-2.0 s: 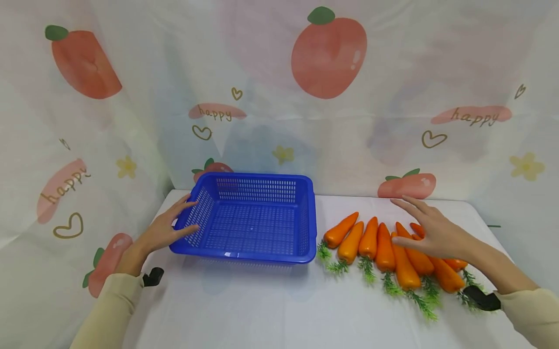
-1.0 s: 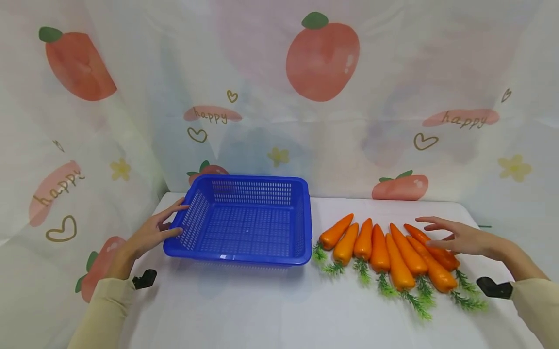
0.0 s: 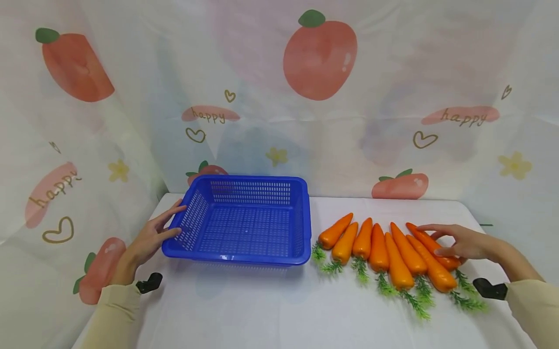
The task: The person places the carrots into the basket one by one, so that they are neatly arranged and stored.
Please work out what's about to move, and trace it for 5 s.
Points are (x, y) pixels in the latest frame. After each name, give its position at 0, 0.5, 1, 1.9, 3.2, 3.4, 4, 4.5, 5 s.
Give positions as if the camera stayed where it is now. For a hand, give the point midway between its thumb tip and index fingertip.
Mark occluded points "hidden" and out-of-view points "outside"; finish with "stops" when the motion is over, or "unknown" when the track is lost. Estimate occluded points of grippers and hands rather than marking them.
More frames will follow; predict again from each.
orange carrot with green leaves: (437, 249) (437, 249) (436, 237) (414, 199) (272, 186) (256, 190) (226, 211) (221, 218) (213, 223)
right hand: (433, 242) (433, 242) (433, 229) (415, 189) (274, 178) (257, 183) (230, 203) (224, 211) (218, 215)

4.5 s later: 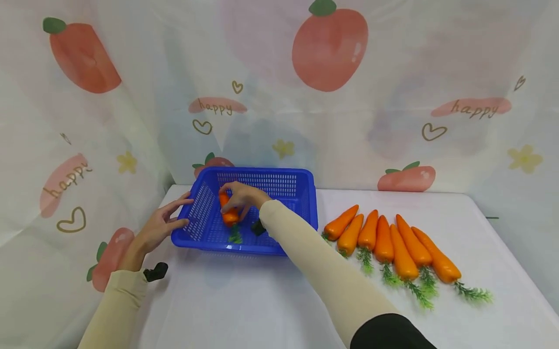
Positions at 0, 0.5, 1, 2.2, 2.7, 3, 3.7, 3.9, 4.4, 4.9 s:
right hand: (231, 203) (225, 207) (225, 208) (231, 204) (250, 197) (279, 192) (363, 198) (387, 202) (421, 211) (431, 228)

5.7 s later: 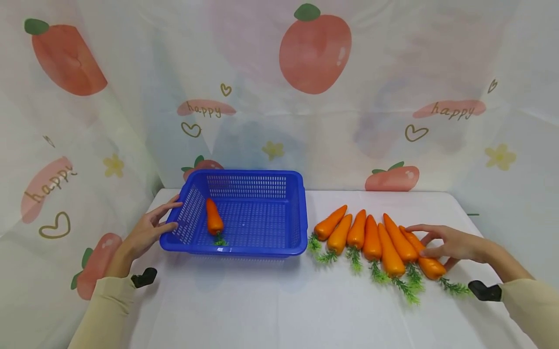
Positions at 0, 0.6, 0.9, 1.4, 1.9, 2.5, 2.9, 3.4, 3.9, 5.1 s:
orange carrot with green leaves: (423, 254) (424, 254) (424, 254) (424, 255) (431, 248) (437, 224) (434, 214) (411, 203) (373, 190) (287, 185)
right hand: (422, 241) (422, 241) (422, 241) (422, 241) (425, 233) (433, 210) (431, 200) (411, 189) (373, 178) (288, 174)

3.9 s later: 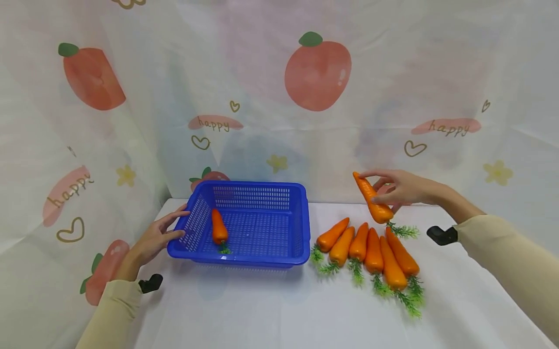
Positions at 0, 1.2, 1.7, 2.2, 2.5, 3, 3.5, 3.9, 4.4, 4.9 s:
orange carrot with green leaves: (373, 200) (291, 194) (265, 203) (245, 215) (237, 219) (228, 225) (221, 227) stops
right hand: (374, 189) (292, 185) (266, 194) (248, 204) (240, 210) (232, 215) (226, 218) stops

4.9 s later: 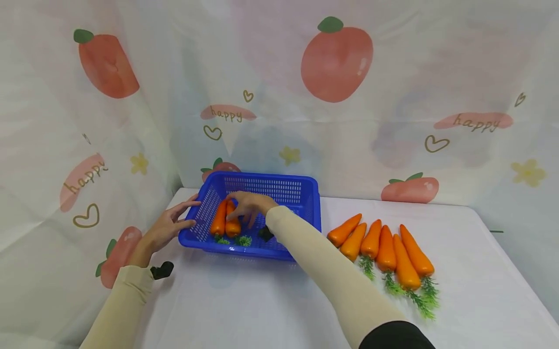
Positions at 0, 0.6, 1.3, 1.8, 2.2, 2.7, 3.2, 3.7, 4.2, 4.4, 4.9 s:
right hand: (237, 209) (238, 198) (288, 180) (349, 183) (391, 195) (409, 209) (414, 226) (418, 243) stops

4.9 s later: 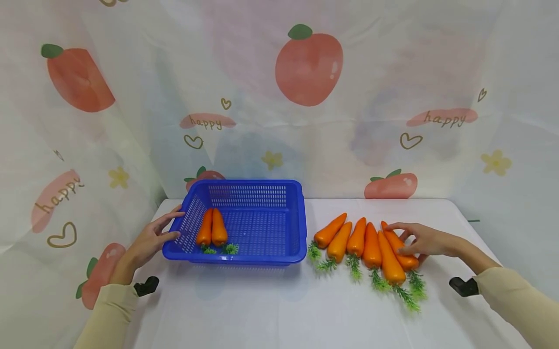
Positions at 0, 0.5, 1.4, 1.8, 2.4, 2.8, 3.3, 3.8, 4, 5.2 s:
orange carrot with green leaves: (401, 248) (402, 238) (403, 195) (397, 191) (370, 187) (336, 183) (297, 185) (264, 192) (255, 196) (234, 224)
right hand: (400, 240) (401, 230) (407, 189) (400, 185) (374, 181) (339, 178) (300, 180) (267, 187) (259, 191) (238, 216)

